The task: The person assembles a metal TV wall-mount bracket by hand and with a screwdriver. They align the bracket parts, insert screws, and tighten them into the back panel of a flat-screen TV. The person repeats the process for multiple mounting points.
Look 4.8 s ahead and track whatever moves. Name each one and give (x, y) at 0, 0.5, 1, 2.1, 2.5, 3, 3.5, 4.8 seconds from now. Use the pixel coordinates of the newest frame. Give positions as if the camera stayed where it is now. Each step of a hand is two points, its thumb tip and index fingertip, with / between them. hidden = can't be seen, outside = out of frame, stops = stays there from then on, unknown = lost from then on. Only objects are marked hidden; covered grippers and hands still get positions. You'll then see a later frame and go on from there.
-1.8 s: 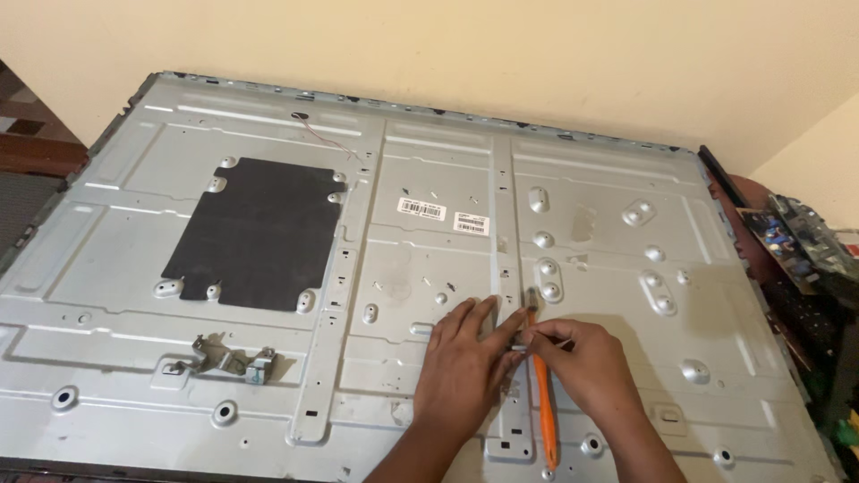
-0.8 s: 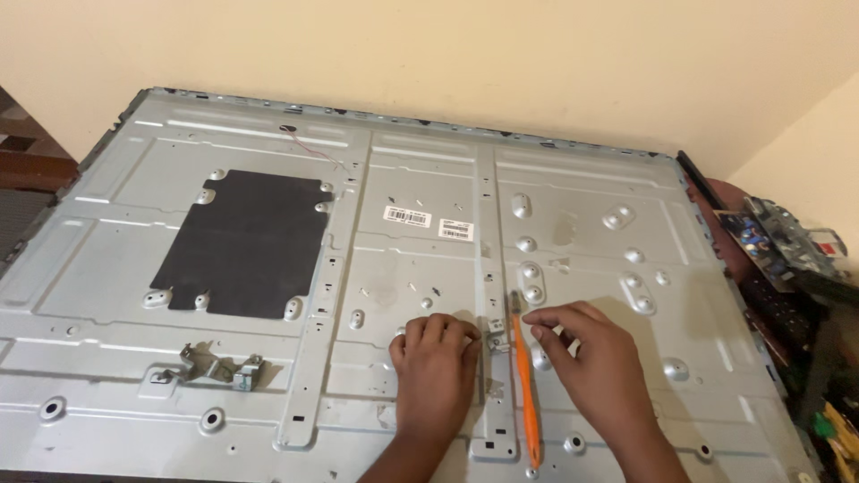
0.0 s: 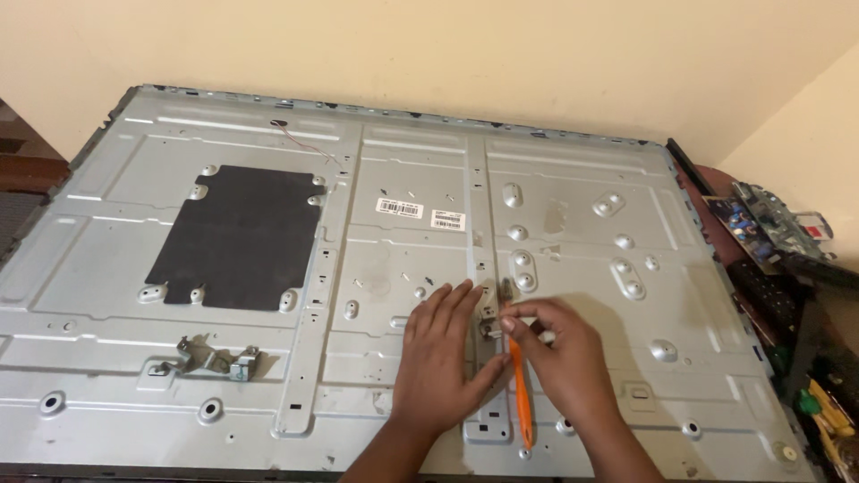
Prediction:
small metal bracket: (489, 323) (487, 321) (479, 329) (476, 339) (478, 337) (477, 336) (477, 334) (485, 324)
left hand: (501, 356)/(474, 291) (485, 340)/(487, 302) (480, 348)/(476, 309) (472, 361)/(484, 328) (474, 359)/(481, 331) (473, 358)/(483, 322) (472, 357)/(482, 329) (466, 342)/(474, 315)
right hand: (511, 325)/(511, 317) (489, 340)/(494, 332) (496, 330)/(486, 318) (494, 338)/(486, 337) (489, 334)/(490, 334) (487, 336)/(490, 333) (486, 338)/(491, 334) (507, 312)/(496, 318)

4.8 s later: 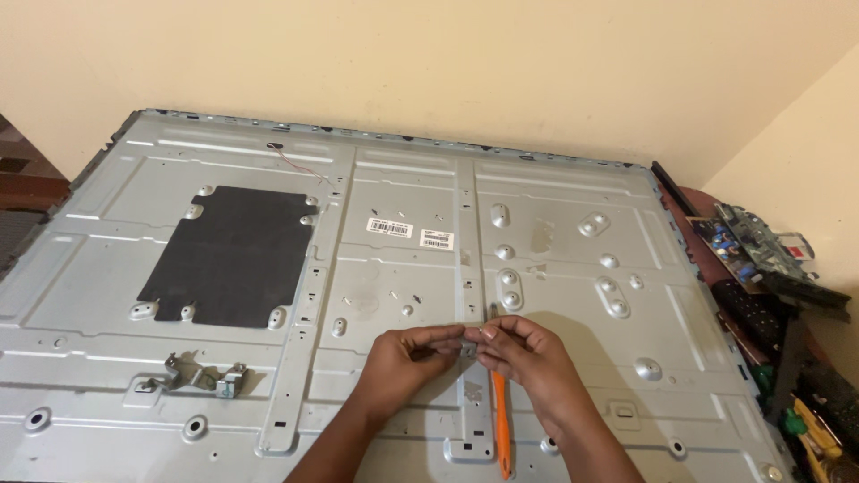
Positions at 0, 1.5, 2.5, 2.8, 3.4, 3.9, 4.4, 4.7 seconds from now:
small metal bracket: (471, 339) (457, 349) (453, 352) (455, 350) (459, 352) (466, 364) stops
left hand: (452, 357)/(461, 330) (448, 347)/(461, 339) (447, 347)/(460, 344) (446, 350)/(457, 343) (449, 360)/(459, 344) (456, 389)/(465, 351) (451, 376)/(457, 354) (450, 374)/(456, 350)
right hand: (492, 328)/(482, 333) (470, 348)/(470, 349) (465, 352)/(470, 347) (465, 348)/(473, 338) (470, 356)/(466, 337) (471, 353)/(464, 341) (469, 357)/(454, 346) (466, 354)/(453, 344)

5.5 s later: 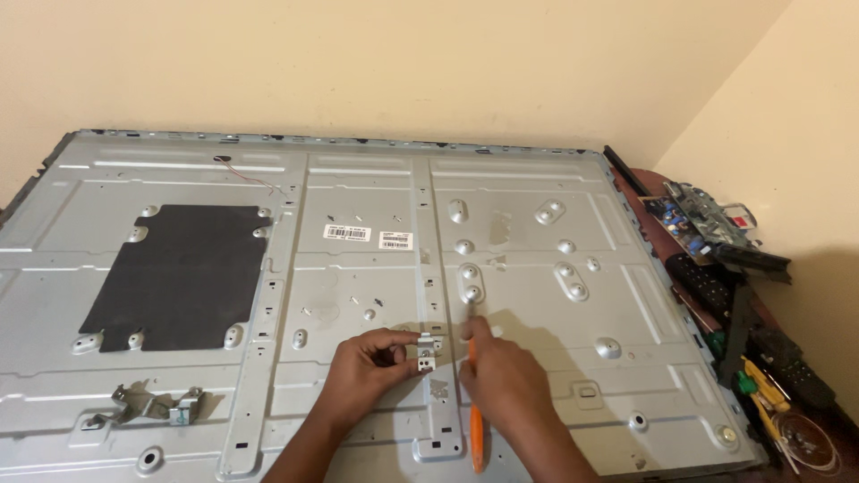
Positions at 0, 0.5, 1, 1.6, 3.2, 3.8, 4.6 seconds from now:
small metal bracket: (425, 353) (429, 352) (424, 352) (423, 352) (427, 345) (431, 338) (432, 336)
orange toothbrush: (475, 402) (500, 375) stops
green-handled screwdriver: (748, 388) (748, 388) (748, 388) (748, 389) (789, 257) (494, 275) (453, 306)
left hand: (419, 368)/(420, 341) (422, 368)/(422, 341) (419, 368)/(420, 341) (415, 368)/(417, 340) (421, 361)/(418, 333) (424, 350)/(421, 323) (423, 351)/(422, 324)
right hand: (466, 365)/(471, 335) (528, 342)/(545, 315) (781, 392)/(784, 391) (762, 409)/(757, 405) (840, 293)/(851, 272) (479, 303)/(474, 289) (435, 347)/(451, 343)

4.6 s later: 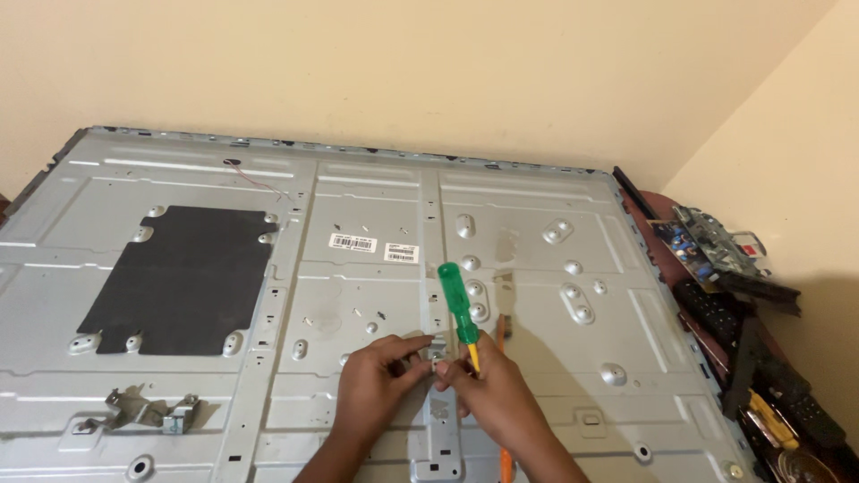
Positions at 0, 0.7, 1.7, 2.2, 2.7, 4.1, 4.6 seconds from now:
green-handled screwdriver: (464, 326) (502, 318) (540, 304) (530, 298) (490, 311) (465, 316) (471, 323)
right hand: (441, 364)/(457, 361) (496, 316)/(477, 345) (503, 308)/(491, 313) (496, 308)/(486, 311) (468, 328)/(465, 325) (446, 341)/(462, 323) (439, 340)/(470, 334)

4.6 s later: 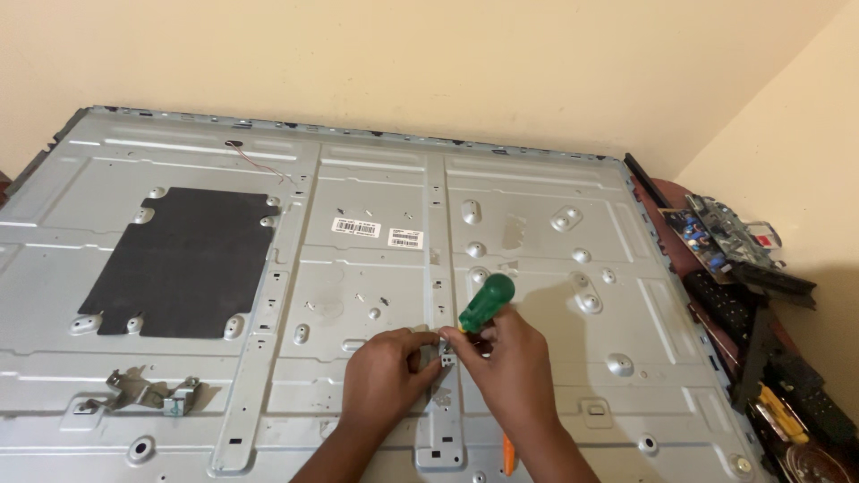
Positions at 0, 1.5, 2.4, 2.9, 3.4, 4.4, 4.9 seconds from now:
right hand: (446, 329)/(477, 323) (464, 317)/(484, 294) (458, 321)/(481, 305) (462, 325)/(482, 305) (464, 319)/(486, 298) (456, 317)/(480, 297) (456, 320)/(469, 293)

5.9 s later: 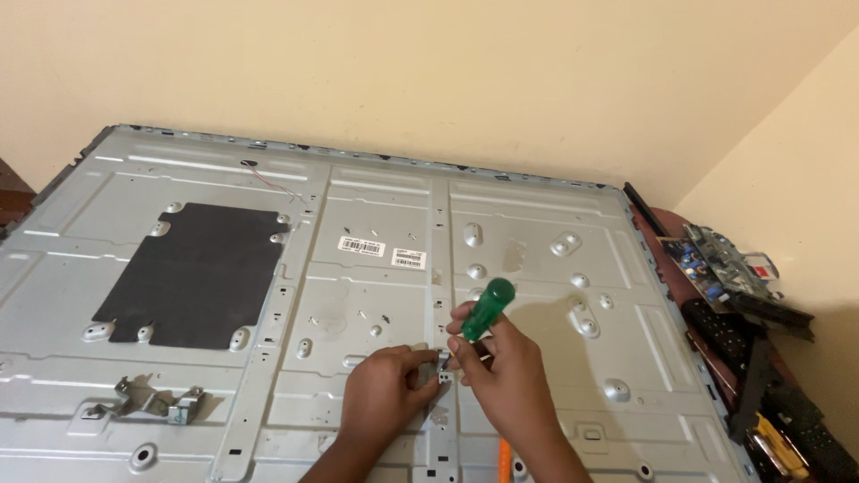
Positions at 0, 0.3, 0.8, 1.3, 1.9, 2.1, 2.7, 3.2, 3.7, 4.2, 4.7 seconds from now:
green-handled screwdriver: (479, 319) (471, 320) (474, 318) (483, 318) (476, 327) (472, 330) (470, 334) (469, 332) (467, 334) (467, 332) (462, 330)
left hand: (433, 381)/(435, 359) (434, 381)/(436, 359) (434, 381)/(435, 358) (433, 382)/(433, 360) (433, 382)/(435, 357) (432, 380)/(433, 358) (431, 383)/(432, 356) (431, 383)/(432, 359) (429, 383)/(432, 357) (450, 395)/(440, 349) (450, 392)/(434, 350)
right hand: (454, 341)/(461, 317) (453, 337)/(468, 326) (467, 328)/(465, 307) (459, 330)/(486, 279) (482, 317)/(491, 274) (479, 325)/(480, 280) (494, 319)/(482, 292) (486, 322)/(480, 284) (485, 320)/(471, 293) (501, 328)/(471, 294) (478, 321)/(461, 285)

